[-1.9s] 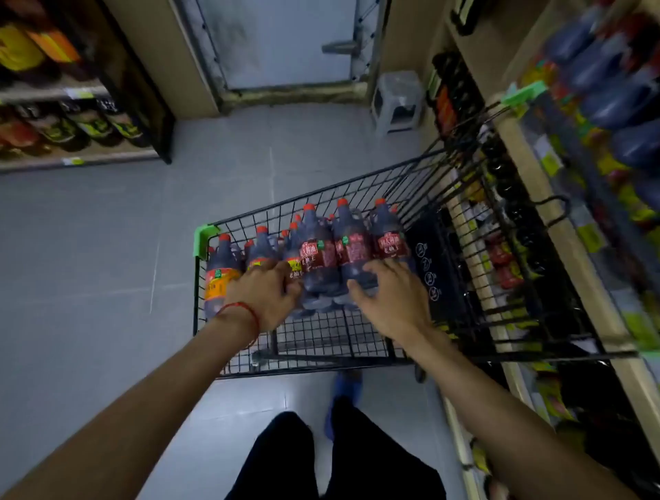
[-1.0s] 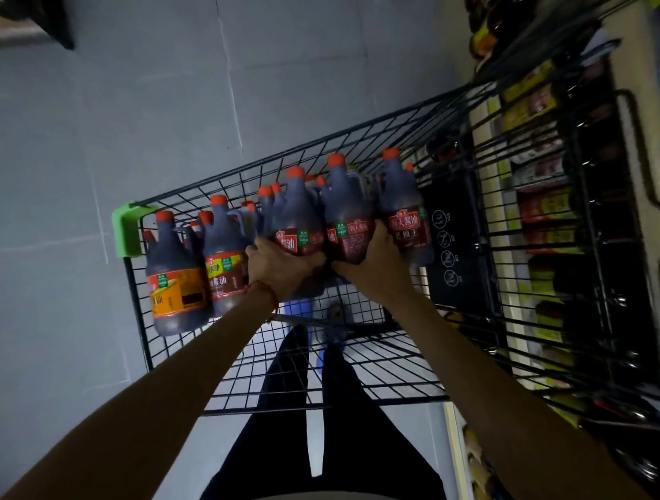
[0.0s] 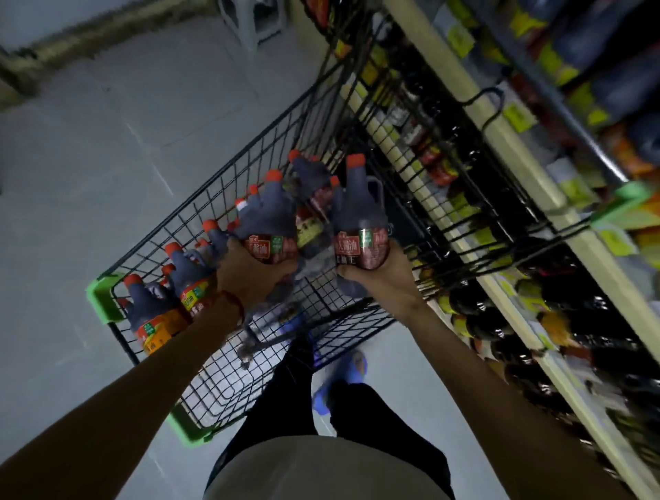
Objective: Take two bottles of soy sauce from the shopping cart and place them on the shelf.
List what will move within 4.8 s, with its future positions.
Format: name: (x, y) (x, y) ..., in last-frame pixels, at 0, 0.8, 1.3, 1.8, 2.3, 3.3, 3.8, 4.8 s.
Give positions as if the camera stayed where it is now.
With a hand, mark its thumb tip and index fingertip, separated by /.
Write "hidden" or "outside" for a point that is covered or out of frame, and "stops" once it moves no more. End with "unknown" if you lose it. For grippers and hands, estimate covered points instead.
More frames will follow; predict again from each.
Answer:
soy sauce bottle with red label: (270, 235) (610, 441) outside outside outside outside outside hidden
soy sauce bottle with red label: (360, 229) outside outside outside outside outside outside outside
left hand: (300, 259)/(250, 238) outside/(561, 407) outside outside outside outside outside outside
right hand: (338, 274)/(362, 252) outside outside outside outside outside outside outside

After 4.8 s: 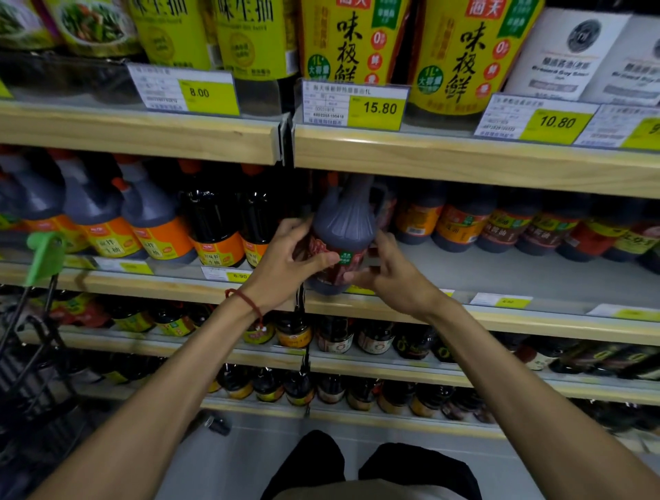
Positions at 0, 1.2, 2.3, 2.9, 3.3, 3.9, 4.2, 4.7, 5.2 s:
soy sauce bottle with red label: (341, 235) (330, 232) (328, 233) (328, 233) (328, 233) hidden hidden hidden hidden
left hand: (330, 256)/(321, 216) (341, 261)/(305, 211) (308, 289)/(291, 267) (186, 466)/(151, 450) outside outside outside outside outside
right hand: (349, 276)/(356, 227) (371, 284)/(356, 228) (345, 301)/(354, 283) (241, 436)/(254, 397) outside outside outside outside outside

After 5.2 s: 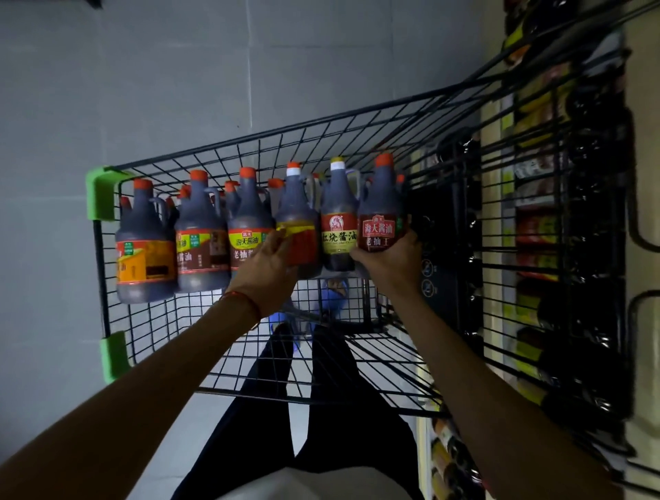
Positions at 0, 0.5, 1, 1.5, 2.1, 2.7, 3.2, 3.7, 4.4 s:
soy sauce bottle with dark red label: (381, 214) (311, 233) (265, 245) (256, 246) (255, 245) (257, 244) (261, 246) (280, 303) outside
soy sauce bottle with orange label: (144, 245) (144, 245) (153, 232) (161, 231) (168, 238) (169, 248) (163, 256) (182, 280) outside
left hand: (294, 268)/(293, 238) (214, 275)/(214, 252) (167, 273)/(118, 227) (164, 265)/(137, 231) (166, 256)/(130, 223) (175, 268)/(133, 231) (170, 277)/(135, 241) (176, 343)/(173, 267) outside
right hand: (348, 254)/(399, 232) (268, 275)/(324, 248) (210, 286)/(282, 249) (209, 288)/(278, 249) (209, 292)/(275, 250) (219, 293)/(272, 250) (220, 290)/(271, 257) (217, 359)/(282, 326) outside

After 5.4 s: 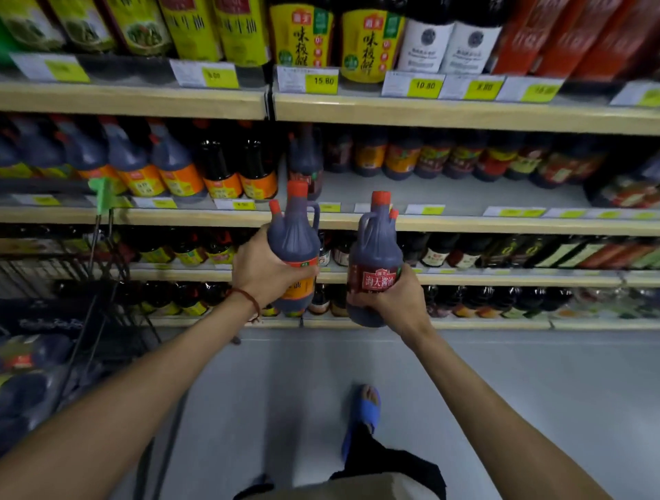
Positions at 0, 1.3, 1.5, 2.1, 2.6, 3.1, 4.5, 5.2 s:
soy sauce bottle with dark red label: (375, 262) (351, 162) (347, 160) (345, 164) (339, 161) (332, 157) stops
soy sauce bottle with orange label: (294, 249) (301, 184) (301, 184) (310, 184) (368, 176) (402, 176) (379, 164) (376, 166)
left hand: (322, 266)/(288, 228) (320, 199)/(292, 159) (318, 199)/(292, 160) (327, 200)/(300, 165) (379, 193)/(351, 163) (407, 199)/(384, 159) (368, 176)/(354, 152) (360, 184)/(347, 167)
right hand: (348, 301)/(378, 272) (329, 183)/(361, 160) (326, 181)/(359, 159) (330, 188)/(358, 169) (372, 213)/(373, 195) (375, 216)/(391, 192) (358, 196)/(383, 172) (371, 201)/(383, 178)

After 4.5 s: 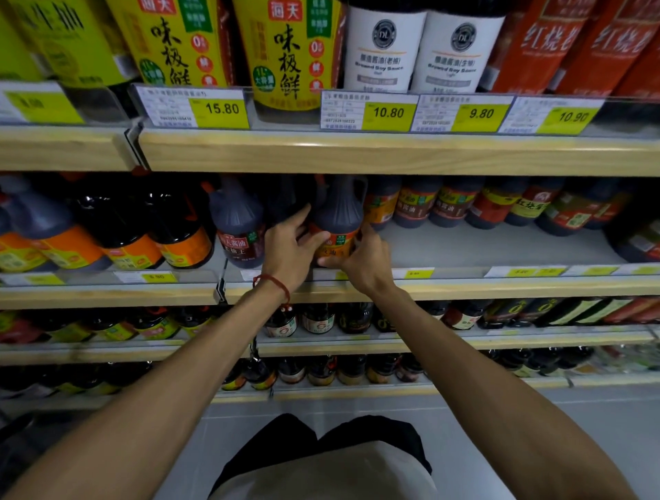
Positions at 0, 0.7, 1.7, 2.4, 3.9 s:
soy sauce bottle with orange label: (336, 222) (333, 224) (325, 236) hidden hidden
left hand: (325, 235)/(306, 202) (316, 244)/(300, 221) (191, 454)/(166, 440) unknown
right hand: (315, 260)/(349, 224) (334, 265)/(350, 233) (229, 440)/(238, 394) unknown

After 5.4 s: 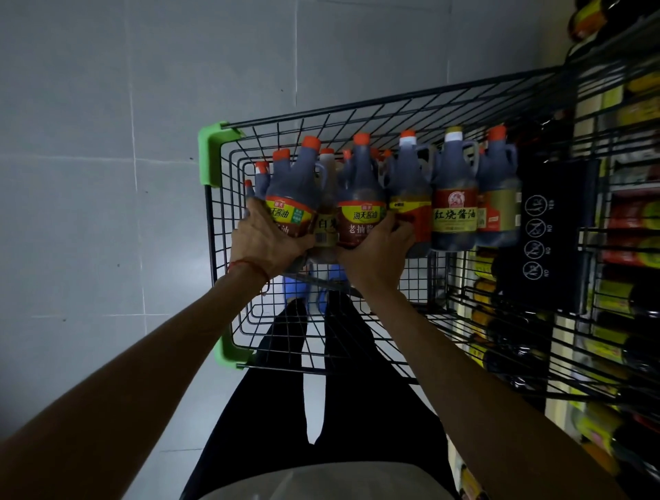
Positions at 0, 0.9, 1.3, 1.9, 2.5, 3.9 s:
soy sauce bottle with yellow and brown label: (293, 204) (284, 214) (339, 265) outside outside outside
soy sauce bottle with yellow and brown label: (361, 201) (370, 230) (446, 283) outside outside outside
left hand: (314, 235)/(268, 205) (299, 249)/(255, 209) (365, 324)/(309, 259) outside outside outside
right hand: (323, 247)/(386, 215) (332, 265)/(375, 251) (396, 346)/(446, 325) outside outside outside

